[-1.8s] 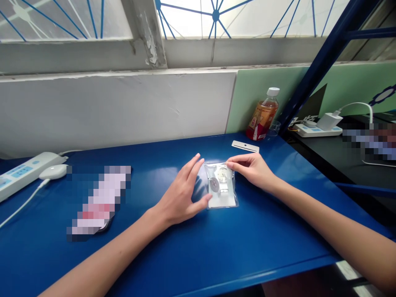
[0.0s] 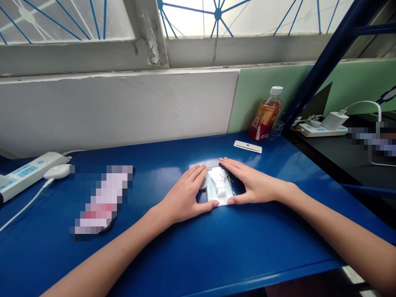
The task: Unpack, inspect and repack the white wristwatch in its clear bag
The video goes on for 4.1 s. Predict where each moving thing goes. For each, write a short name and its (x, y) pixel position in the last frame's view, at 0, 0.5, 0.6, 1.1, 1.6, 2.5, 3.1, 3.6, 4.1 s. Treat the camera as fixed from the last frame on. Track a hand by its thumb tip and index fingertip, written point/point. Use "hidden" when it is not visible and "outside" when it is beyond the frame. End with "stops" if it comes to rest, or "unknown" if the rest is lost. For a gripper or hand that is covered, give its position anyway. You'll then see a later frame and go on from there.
clear plastic bag with white card insert: (219, 186) (219, 186) (218, 186) (217, 185) (215, 181) (212, 181) stops
left hand: (216, 204)/(212, 169) (216, 203)/(211, 168) (217, 202)/(211, 168) (214, 200)/(209, 167) (201, 184)/(204, 171) (208, 196)/(203, 169) (208, 197)/(205, 169) (207, 194)/(203, 169) (204, 187)/(207, 178)

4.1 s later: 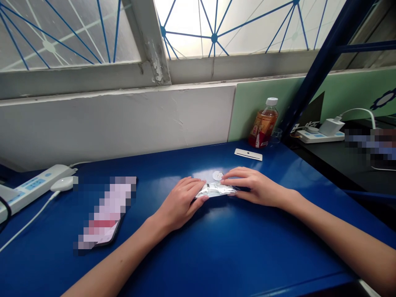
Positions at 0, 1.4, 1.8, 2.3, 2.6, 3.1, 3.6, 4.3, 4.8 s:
left hand: (207, 196)/(210, 187) (215, 207)/(207, 179) (215, 206)/(207, 179) (216, 208)/(211, 180) (215, 208)/(210, 183) (216, 208)/(212, 183) (211, 204)/(207, 182) (211, 205)/(212, 180) (213, 202)/(209, 179)
right hand: (232, 196)/(220, 185) (229, 205)/(221, 176) (229, 205)/(222, 176) (225, 195)/(220, 177) (232, 190)/(218, 180) (233, 189)/(217, 180) (234, 187)/(226, 182) (229, 197)/(224, 188) (235, 186)/(228, 179)

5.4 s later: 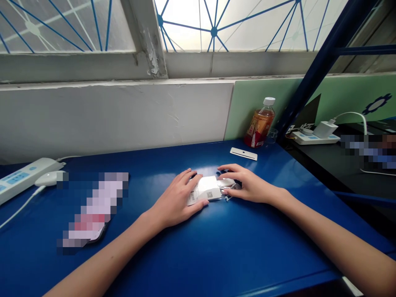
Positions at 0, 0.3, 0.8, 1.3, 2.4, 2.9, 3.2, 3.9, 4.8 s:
clear plastic bag with white card insert: (209, 189) (208, 187) (207, 190) (190, 182) stops
white wristwatch: (226, 182) (237, 178) (247, 162) (243, 161) (209, 156) (207, 154) (209, 153) stops
left hand: (206, 202)/(203, 177) (205, 199)/(203, 177) (205, 201)/(201, 179) (207, 196)/(207, 174) (217, 174)/(229, 187) (216, 172)/(227, 187) (217, 170)/(228, 191) (214, 176)/(228, 186) (213, 175)/(227, 183)
right hand: (225, 194)/(218, 182) (234, 186)/(230, 179) (244, 150)/(244, 160) (240, 147)/(236, 155) (209, 141)/(186, 151) (209, 141)/(186, 152) (208, 137)/(187, 154) (211, 136)/(187, 154) (211, 139)/(188, 149)

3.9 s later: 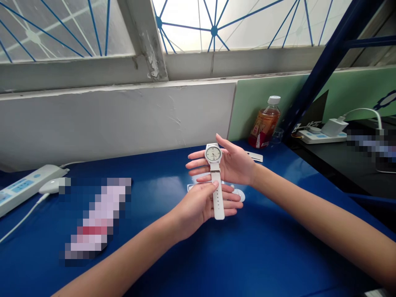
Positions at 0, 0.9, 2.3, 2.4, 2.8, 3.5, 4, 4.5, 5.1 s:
white wristwatch: (213, 156) (214, 155) (212, 158) (213, 157) (214, 157) (214, 156) (216, 155) (223, 157) (218, 170)
left hand: (219, 181)/(234, 191) (218, 179)/(234, 188) (227, 189)/(242, 191) (227, 189)/(241, 191) (226, 187)/(238, 189) (223, 185)/(233, 185) (220, 183)/(232, 184) (182, 158)/(218, 167) (228, 181)/(232, 192)
right hand: (214, 138)/(190, 159) (215, 142)/(191, 153) (205, 153)/(191, 155) (206, 152)/(192, 155) (214, 141)/(193, 154) (217, 139)/(194, 152) (218, 144)/(197, 150) (229, 135)/(224, 147) (235, 150)/(213, 157)

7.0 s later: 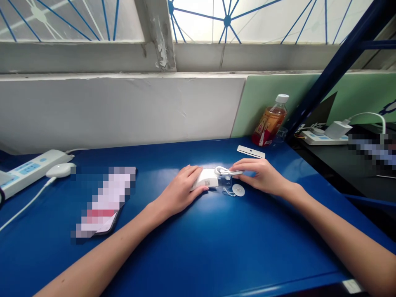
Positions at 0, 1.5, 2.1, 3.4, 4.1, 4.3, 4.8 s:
right hand: (236, 175)/(228, 173) (225, 180)/(221, 177) (222, 178)/(219, 175) (226, 174)/(219, 167) (224, 170)/(219, 170) (223, 175)/(216, 174) (220, 183)/(215, 174)

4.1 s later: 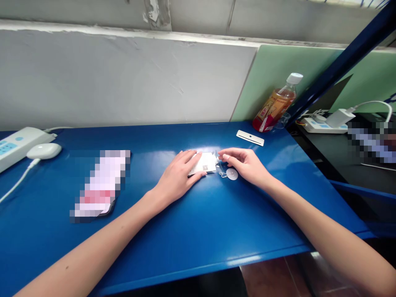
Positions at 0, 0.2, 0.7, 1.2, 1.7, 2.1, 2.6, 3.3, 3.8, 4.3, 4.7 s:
clear plastic bag with white card insert: (207, 163) (207, 163) (207, 163) (206, 163) (205, 163) (206, 163) (211, 164) (215, 168) (212, 171) stops
left hand: (205, 173)/(204, 155) (205, 173)/(202, 154) (204, 173)/(203, 155) (204, 173)/(203, 155) (204, 174)/(203, 155) (205, 173)/(201, 154) (204, 174)/(207, 156) (206, 183)/(204, 148) (210, 191)/(207, 156) (208, 183)/(206, 156) (210, 192)/(204, 153)
right hand: (223, 157)/(217, 156) (221, 161)/(214, 160) (217, 169)/(213, 160) (217, 170)/(209, 160) (215, 171)/(207, 163) (220, 158)/(210, 158) (224, 160)/(216, 158) (225, 150)/(219, 150) (218, 164)/(213, 151) (220, 187)/(216, 149) (222, 188)/(215, 150)

